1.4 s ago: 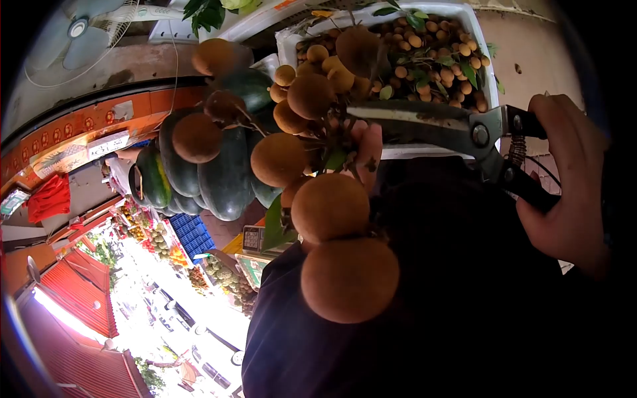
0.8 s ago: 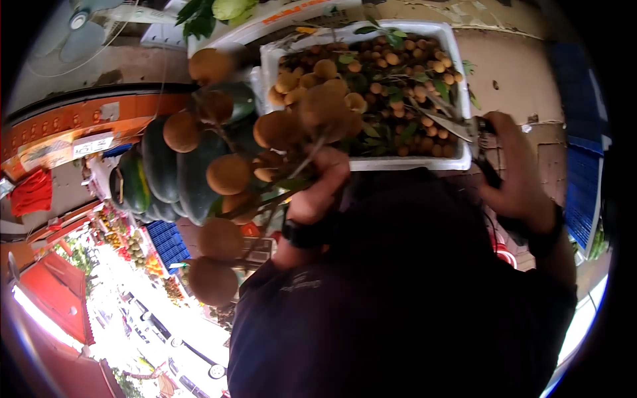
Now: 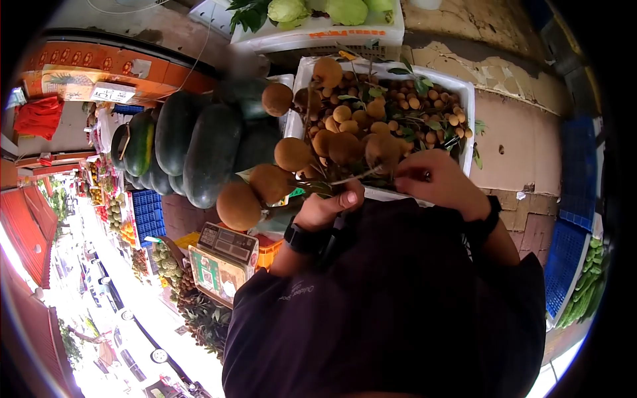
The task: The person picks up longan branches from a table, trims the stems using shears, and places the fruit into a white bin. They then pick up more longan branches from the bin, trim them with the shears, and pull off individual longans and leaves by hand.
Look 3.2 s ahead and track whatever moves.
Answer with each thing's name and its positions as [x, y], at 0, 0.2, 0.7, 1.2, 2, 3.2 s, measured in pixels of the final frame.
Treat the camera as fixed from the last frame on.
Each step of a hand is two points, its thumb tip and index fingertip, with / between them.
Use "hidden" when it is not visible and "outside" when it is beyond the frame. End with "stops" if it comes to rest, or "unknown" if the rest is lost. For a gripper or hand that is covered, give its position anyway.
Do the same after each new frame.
longan branch bunch with leaves: [314, 149] [336, 164] [391, 174] [410, 197] [421, 211] [363, 180]
left hand: [350, 197]/[348, 203] [358, 194]/[361, 174] [352, 163]/[368, 150] [375, 200]/[372, 187] [367, 184]/[384, 173] [375, 231]/[370, 211]
right hand: [400, 188]/[400, 180] [410, 206]/[410, 200] [439, 206]/[443, 207] [547, 203]/[547, 160] [487, 222]/[468, 198] [488, 95]/[476, 69]

